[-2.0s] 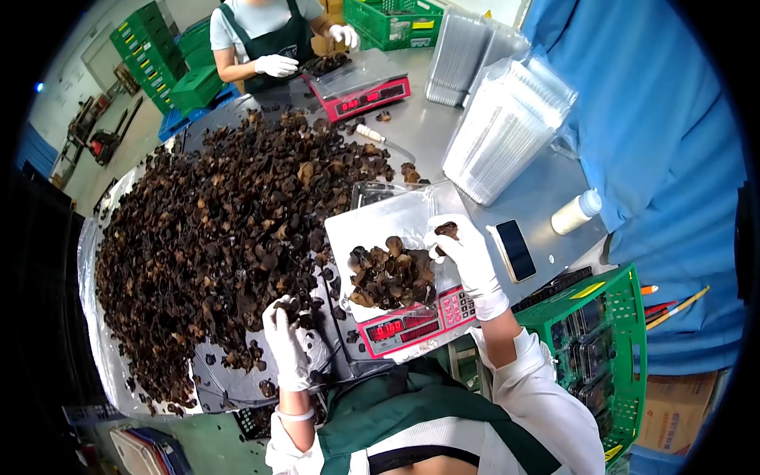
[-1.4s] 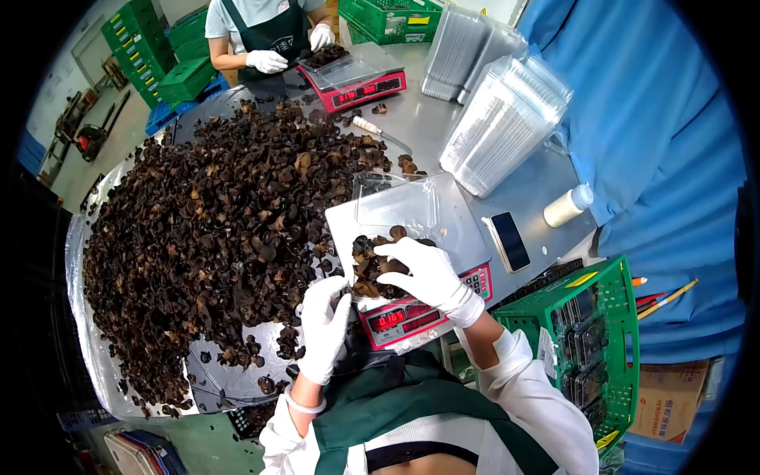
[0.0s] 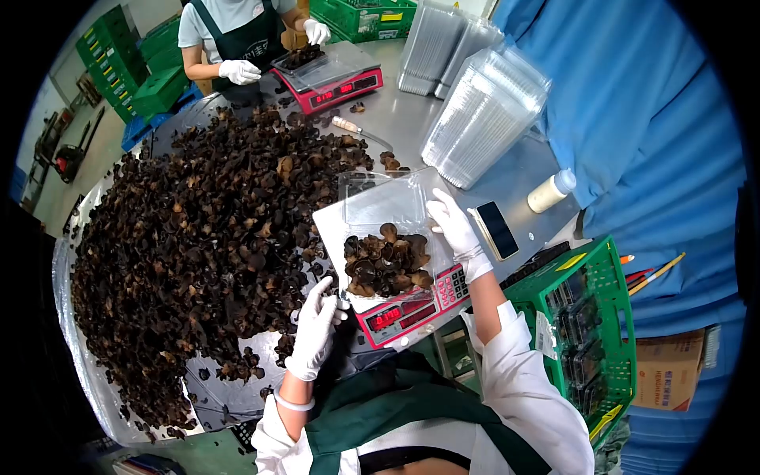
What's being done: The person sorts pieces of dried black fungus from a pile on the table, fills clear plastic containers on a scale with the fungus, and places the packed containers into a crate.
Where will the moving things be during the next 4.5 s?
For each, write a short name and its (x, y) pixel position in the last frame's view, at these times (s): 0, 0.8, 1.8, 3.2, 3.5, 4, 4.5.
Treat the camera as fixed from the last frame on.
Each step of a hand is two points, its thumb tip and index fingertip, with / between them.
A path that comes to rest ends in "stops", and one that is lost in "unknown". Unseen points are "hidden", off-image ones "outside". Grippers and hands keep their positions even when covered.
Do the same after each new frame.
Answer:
clear plastic clamshell container: (387, 252) (385, 266) (385, 349) hidden hidden hidden hidden
clear plastic clamshell container: hidden hidden hidden (516, 79) (523, 48) (396, 237) (397, 240)
left hand: (332, 298)/(331, 280) (348, 304)/(344, 300) (339, 307)/(338, 297) (326, 369)/(325, 359) (328, 380)/(324, 369) (247, 410)/(245, 404) (283, 407)/(264, 387)
right hand: (431, 207)/(437, 190) (431, 286)/(426, 295) (436, 338)/(434, 303) (512, 105)/(518, 107) (541, 97)/(543, 100) (396, 316)/(393, 290) (285, 370)/(272, 351)

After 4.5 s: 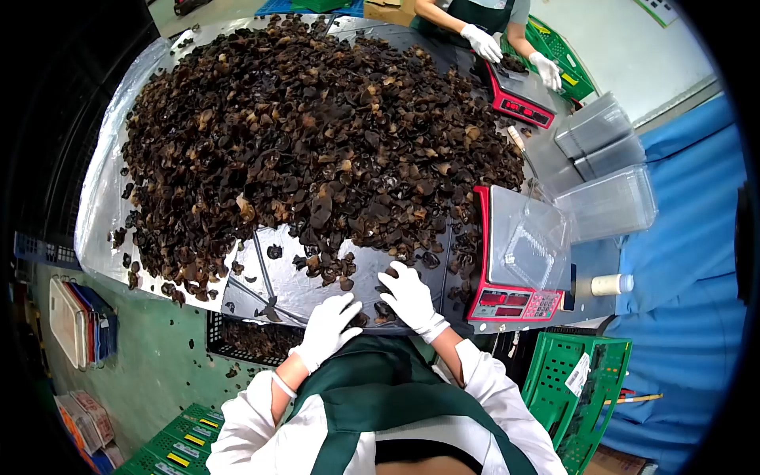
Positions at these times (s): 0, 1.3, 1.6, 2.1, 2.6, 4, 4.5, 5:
small handful of black fungus: hidden (435, 271) (520, 247) (532, 263) (539, 263) stops
small handful of black fungus: hidden (391, 271) (495, 243) hidden hidden hidden hidden hidden
handful of black fungus: hidden hidden hidden hidden hidden hidden (402, 299) (434, 278)
left hand: (358, 333)/(355, 304) (379, 250)/(395, 251) (486, 223)/(497, 218) (444, 271)/(445, 257) (340, 225)/(318, 193) (362, 314)/(367, 294) (377, 316)/(383, 296) (373, 269)/(383, 265)
right hand: (384, 297)/(384, 274) (455, 252)/(434, 256) (541, 242)/(530, 237) (536, 257)/(545, 240) (345, 212)/(332, 151) (417, 308)/(411, 286) (386, 311)/(392, 274) (432, 288)/(429, 258)

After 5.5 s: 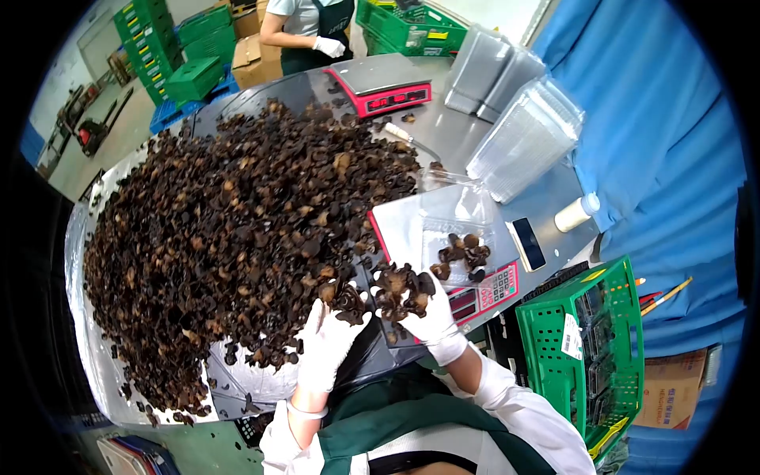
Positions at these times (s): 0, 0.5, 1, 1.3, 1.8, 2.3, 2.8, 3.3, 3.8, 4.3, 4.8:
handful of black fungus: (401, 292) (482, 244) (484, 241) hidden hidden hidden hidden hidden hidden hidden hidden
handful of black fungus: (344, 300) (448, 246) (452, 247) hidden hidden hidden hidden hidden hidden hidden hidden
clump of black fungus: hidden hidden hidden hidden hidden (470, 272) (475, 277) (471, 273) (483, 259) (496, 260) hidden
left hand: (316, 299)/(337, 284) (425, 233)/(426, 224) (433, 272)/(435, 269) (455, 286)/(450, 272) (444, 296)/(434, 275) (467, 286)/(460, 270) (474, 283)/(477, 277) (461, 289)/(460, 266) (435, 265)/(456, 261) (459, 271)/(447, 235) (289, 409)/(289, 397)
right hand: (392, 308)/(401, 273) (486, 245)/(488, 226) (504, 236)/(492, 230) (472, 268)/(461, 254) (477, 254)/(480, 240) (484, 262)/(486, 252) (490, 268)/(489, 256) (482, 276)/(476, 255) (496, 251)/(487, 238) (498, 258)/(494, 237) (354, 369)/(339, 350)

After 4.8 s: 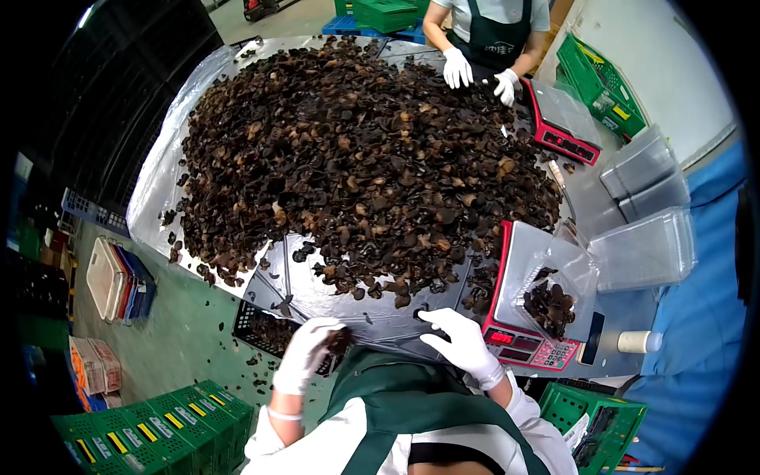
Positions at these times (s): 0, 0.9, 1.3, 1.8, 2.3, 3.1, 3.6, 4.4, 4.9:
handful of black fungus: hidden hidden hidden hidden hidden (292, 286) (321, 280) (346, 292) (363, 299)
left hand: (332, 334)/(338, 324) (309, 293)/(307, 285) (327, 289)/(321, 262) (333, 306)/(331, 285) (329, 306)/(329, 298) (285, 268)/(294, 273) (331, 283)/(324, 272) (389, 318)/(379, 300) (368, 302)/(369, 294)
right hand: (423, 339)/(423, 314) (375, 306)/(378, 294) (393, 300)/(398, 281) (395, 301)/(394, 281) (375, 299)/(377, 285) (445, 288)/(440, 277) (413, 293)/(412, 288) (407, 318)/(424, 294) (437, 298)/(442, 289)

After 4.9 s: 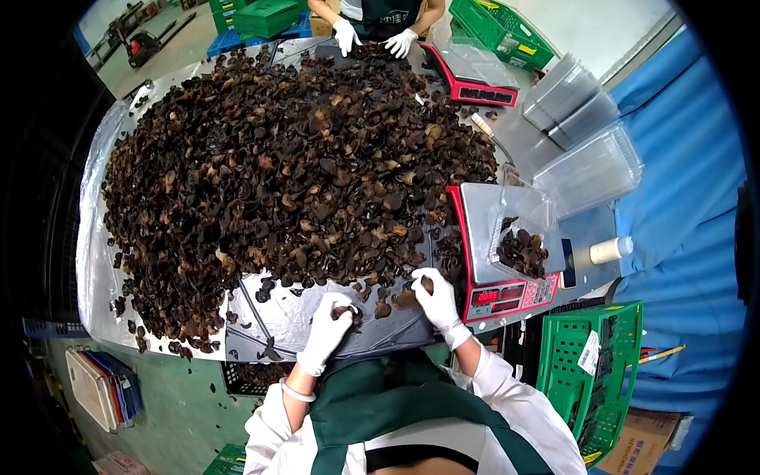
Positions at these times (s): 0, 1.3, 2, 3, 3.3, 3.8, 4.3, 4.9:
handful of black fungus: (424, 286) (412, 279) (546, 249) hidden hidden hidden hidden hidden
handful of black fungus: (344, 315) (352, 302) (508, 238) hidden hidden hidden hidden hidden
left hand: (350, 315)/(348, 307) (341, 288)/(359, 285) (507, 230)/(508, 224) (464, 259)/(465, 254) (387, 299)/(389, 295) (318, 313)/(322, 308) (267, 320)/(269, 315) (337, 332)/(333, 327)
right hand: (415, 285)/(415, 275) (418, 259)/(403, 258) (555, 238)/(548, 232) (565, 251)/(565, 241) (533, 322)/(526, 318) (495, 334)/(497, 332) (365, 348)/(363, 330) (344, 265)/(346, 254)

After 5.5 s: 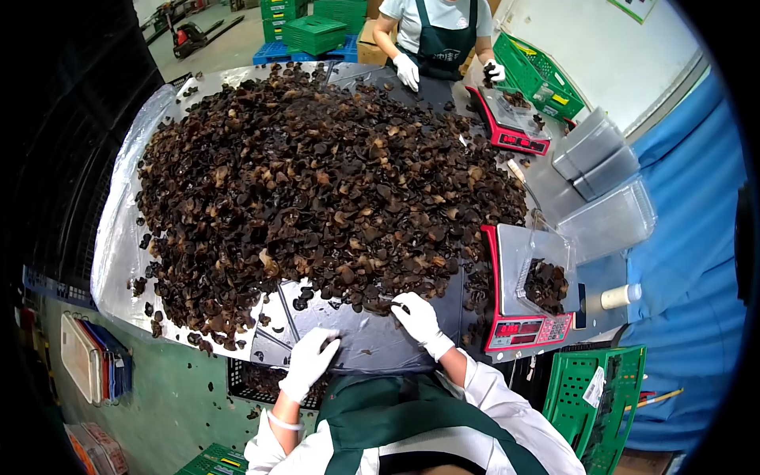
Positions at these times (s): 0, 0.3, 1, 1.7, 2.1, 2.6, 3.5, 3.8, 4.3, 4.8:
clear plastic clamshell container: (546, 278) (546, 278) (546, 278) (546, 278) (550, 278) (536, 291) (539, 336) (574, 335) (600, 424) hidden
few pieces of black fungus: (398, 308) (428, 329) (571, 283) hidden hidden hidden hidden hidden hidden hidden
few pieces of black fungus: hidden (392, 317) (533, 270) hidden hidden hidden hidden hidden hidden hidden
left hand: (337, 344)/(335, 334) (399, 329)/(400, 305) (531, 282)/(533, 267) (513, 287)/(509, 275) (522, 293)/(518, 280) (515, 299)/(510, 296) (522, 295)/(530, 290) (539, 304)/(547, 295) (537, 299)/(532, 292) (513, 304)/(514, 299)
right hand: (391, 310)/(394, 300) (423, 315)/(415, 314) (589, 277)/(570, 272) (586, 265)/(588, 255) (592, 274)/(588, 261) (556, 320)/(551, 323) (563, 333)/(579, 309) (613, 361)/(634, 335) (617, 421)/(614, 426) (660, 318)/(665, 313)

